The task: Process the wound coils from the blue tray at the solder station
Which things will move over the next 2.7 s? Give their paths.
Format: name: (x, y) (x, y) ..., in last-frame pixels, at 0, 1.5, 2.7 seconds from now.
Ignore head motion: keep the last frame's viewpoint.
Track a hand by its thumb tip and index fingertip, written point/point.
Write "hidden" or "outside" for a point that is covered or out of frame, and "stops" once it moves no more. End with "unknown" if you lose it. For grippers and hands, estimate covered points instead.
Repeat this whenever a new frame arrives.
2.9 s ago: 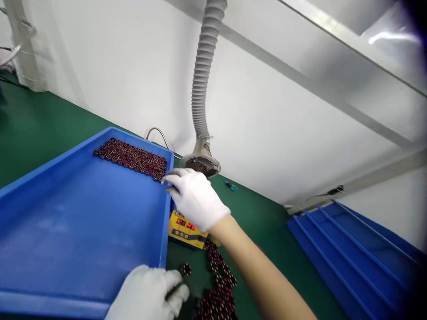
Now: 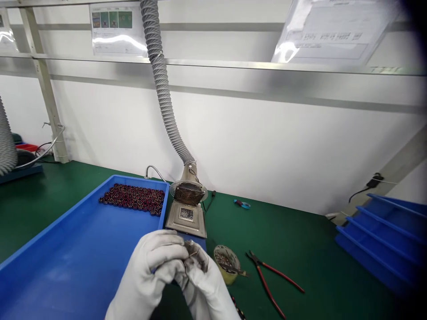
wound coil with metal ring: (186, 258) (181, 268) (186, 268)
left hand: (180, 263)/(189, 257) (163, 264)/(169, 262) (170, 275)/(180, 265)
right hand: (184, 261)/(184, 246) (183, 250)/(180, 253) (184, 248)/(178, 253)

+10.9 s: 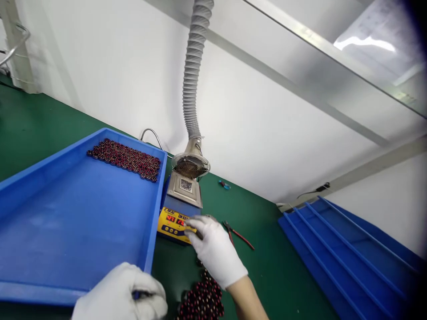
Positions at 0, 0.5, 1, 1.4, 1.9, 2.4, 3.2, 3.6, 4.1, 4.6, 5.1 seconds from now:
wound coil with metal ring: hidden (209, 252) (236, 235) (241, 245) (233, 227) (207, 231) (223, 223) (218, 229) (212, 236) (212, 238) (209, 240)
left hand: (158, 294)/(158, 314) (175, 273)/(170, 277) (226, 238)/(239, 225) (227, 244)/(237, 233) (227, 242)/(225, 223) (200, 233)/(222, 222) (190, 225)/(203, 206) (211, 239)/(224, 231) (206, 241)/(219, 239) (206, 245)/(223, 242) (215, 217)/(216, 217)
right hand: (189, 228)/(184, 225) (204, 254)/(206, 257) (244, 239)/(232, 225) (279, 235)/(260, 231) (237, 234)/(218, 220) (211, 228)/(206, 214) (234, 228)/(222, 218) (214, 221)/(204, 219) (202, 213)/(198, 216) (205, 218)/(202, 218) (206, 241)/(216, 244)

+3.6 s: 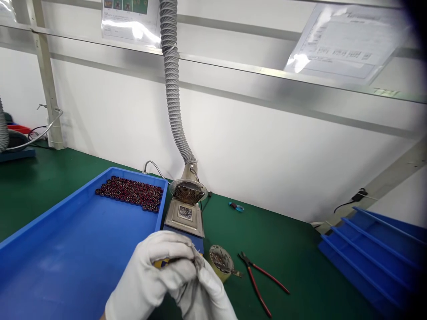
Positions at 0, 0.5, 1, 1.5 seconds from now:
wound coil with metal ring: (193, 259) (190, 268) (192, 271) (181, 270)
left hand: (184, 269)/(192, 259) (177, 271)/(187, 268) (176, 276)/(187, 270) (183, 244)/(189, 245)
right hand: (194, 251)/(186, 249) (187, 243)/(183, 247) (193, 249)/(191, 250) (183, 274)/(185, 274)

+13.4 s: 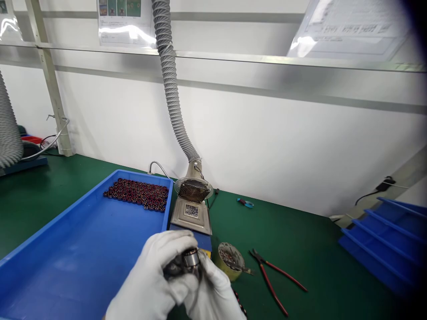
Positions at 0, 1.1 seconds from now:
wound coil with metal ring: (191, 260) (190, 269)
left hand: (180, 270)/(188, 241) (172, 265)/(178, 255)
right hand: (203, 254)/(192, 248) (190, 257)/(185, 253)

